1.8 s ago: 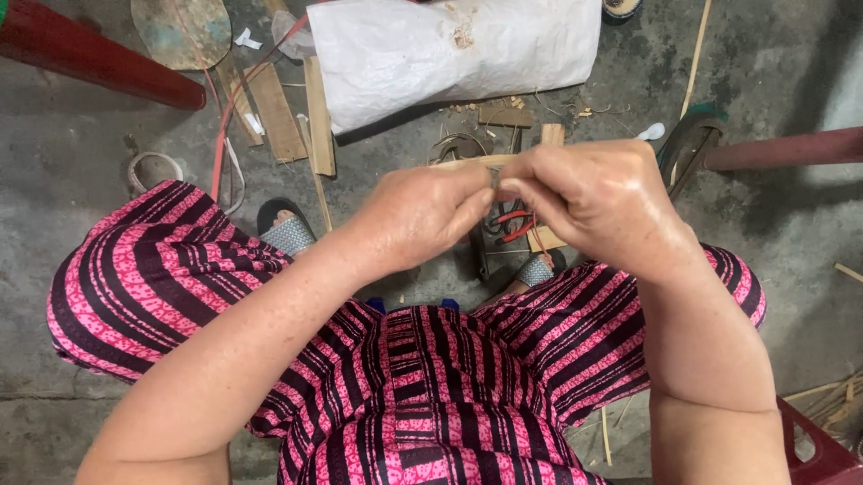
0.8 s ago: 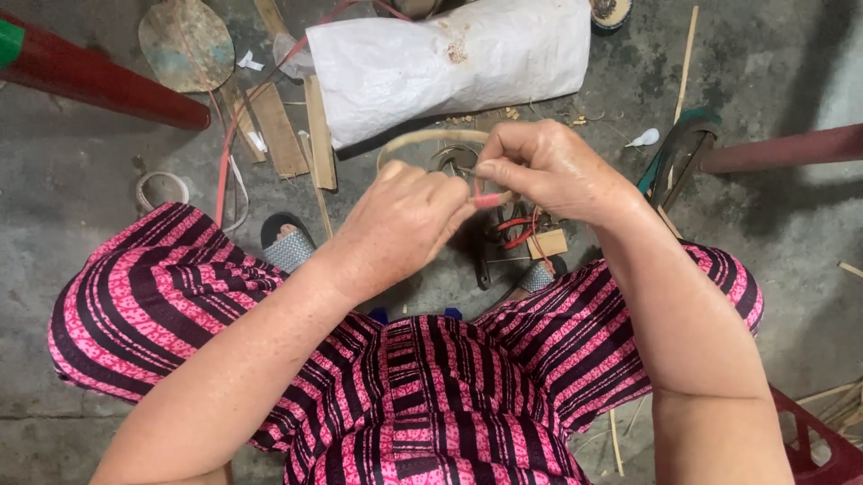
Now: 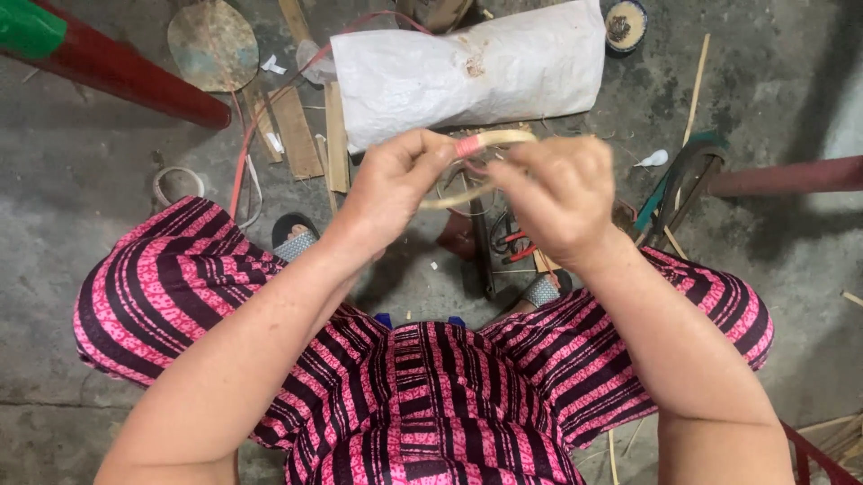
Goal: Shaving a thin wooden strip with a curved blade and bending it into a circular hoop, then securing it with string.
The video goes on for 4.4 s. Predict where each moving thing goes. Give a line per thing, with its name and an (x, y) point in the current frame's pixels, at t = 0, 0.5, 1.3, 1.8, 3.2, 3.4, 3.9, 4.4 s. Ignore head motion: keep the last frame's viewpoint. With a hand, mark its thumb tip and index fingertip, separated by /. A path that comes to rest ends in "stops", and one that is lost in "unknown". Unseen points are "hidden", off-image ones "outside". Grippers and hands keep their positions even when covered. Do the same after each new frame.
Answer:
thin wooden hoop: (472, 168) (470, 176) (471, 172) (489, 174) (454, 172) (487, 158) (484, 142) (470, 151)
pink binding string: (469, 147) (468, 156) (486, 217) (486, 167) (500, 129) (488, 170) (473, 148) (490, 155)
left hand: (451, 148)/(461, 159) (452, 152)/(461, 168) (452, 151)/(462, 164) (468, 165)/(476, 173) (486, 202)/(486, 193) (468, 170)/(472, 180) (451, 148)/(465, 136) (474, 166)/(481, 170)
right hand: (501, 165)/(486, 164) (474, 177)/(464, 182) (476, 212)/(470, 207) (494, 205)/(480, 202) (481, 166)/(479, 159) (526, 128)/(522, 117) (481, 171)/(471, 164) (492, 163)/(490, 161)

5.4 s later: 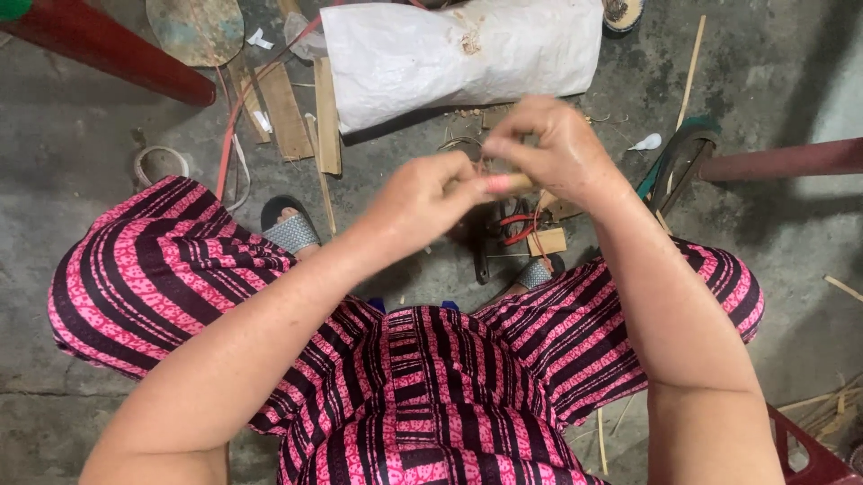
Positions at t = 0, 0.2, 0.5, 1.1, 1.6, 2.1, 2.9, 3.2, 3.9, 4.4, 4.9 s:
thin wooden hoop: (485, 181) (478, 151) (499, 168) (494, 145) (535, 191) (494, 105) (492, 106) (473, 122) (491, 137) (497, 151) (530, 236)
pink binding string: (496, 182) (445, 121) (458, 125) (487, 136) (539, 122) (482, 167) (526, 123) (529, 127) (460, 88) (466, 93) (536, 135)
left hand: (479, 183)/(472, 201) (452, 133)/(457, 159) (475, 146)/(472, 170) (475, 142)/(475, 163) (483, 164)/(499, 152) (493, 182)/(486, 186) (473, 157)/(485, 178) (442, 132)/(463, 141) (465, 141)/(479, 153) (456, 153)/(477, 163) (489, 201)/(502, 213)
right hand: (487, 142)/(497, 151) (554, 98)/(557, 109) (484, 150)/(476, 85) (486, 158)/(481, 156) (481, 157)/(482, 161) (483, 171)/(485, 165) (472, 172)/(475, 169) (483, 200)/(479, 179) (525, 167)/(522, 167) (581, 161)/(580, 159) (623, 133)/(602, 115)

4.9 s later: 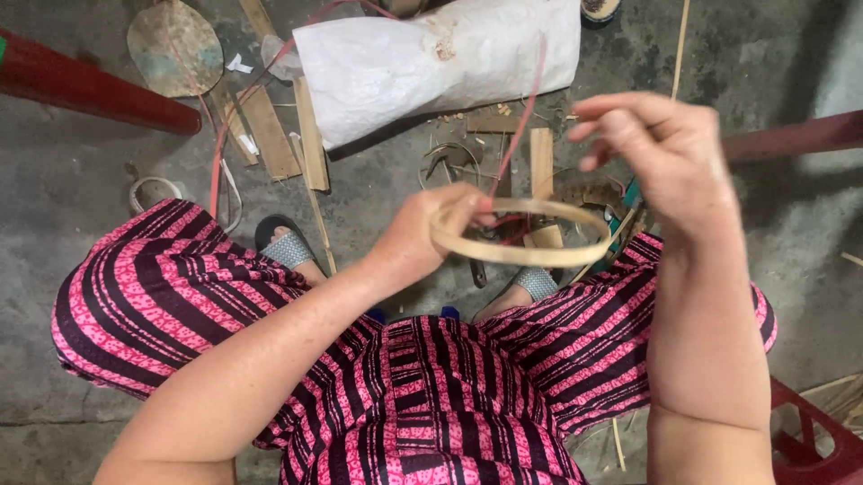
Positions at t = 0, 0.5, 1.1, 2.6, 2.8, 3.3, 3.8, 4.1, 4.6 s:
thin wooden hoop: (520, 232) (521, 231) (510, 225) (518, 245) (515, 246) (500, 184) (505, 234) (506, 240) (499, 229)
pink binding string: (519, 129) (536, 190) (506, 169) (508, 177) (505, 177) (536, 121) (493, 215) (490, 202) (479, 184)
left hand: (477, 198)/(491, 210) (487, 208)/(502, 229) (462, 180)/(481, 194) (471, 191)/(491, 206) (469, 191)/(489, 209) (480, 192)/(495, 192) (463, 200)/(477, 228) (456, 204)/(473, 211) (445, 198)/(467, 194)
right hand: (604, 121)/(583, 105) (573, 162)/(555, 158) (524, 194)/(526, 196) (519, 197)/(533, 203) (514, 200)/(530, 202) (556, 128)/(558, 120) (513, 219)/(517, 217) (518, 196)/(524, 195) (493, 190)/(509, 193)

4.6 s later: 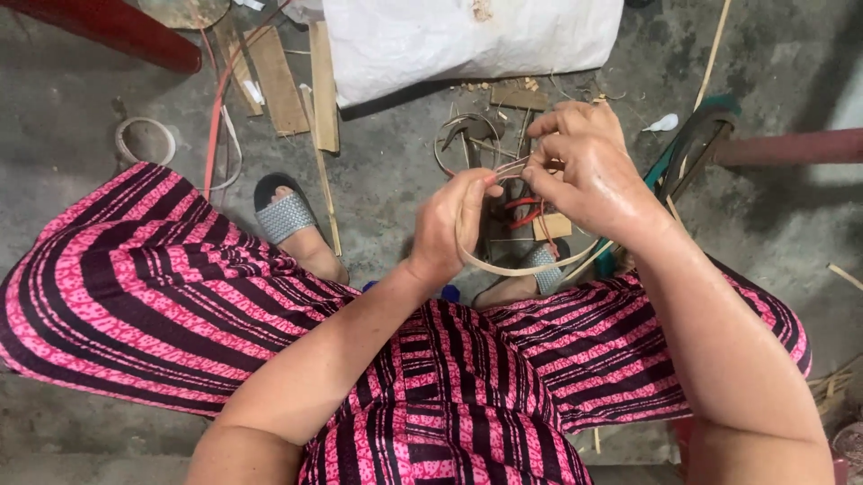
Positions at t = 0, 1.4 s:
left hand: (479, 179)/(501, 177) (496, 186)/(504, 180)
right hand: (527, 175)/(543, 180) (527, 197)/(538, 186)

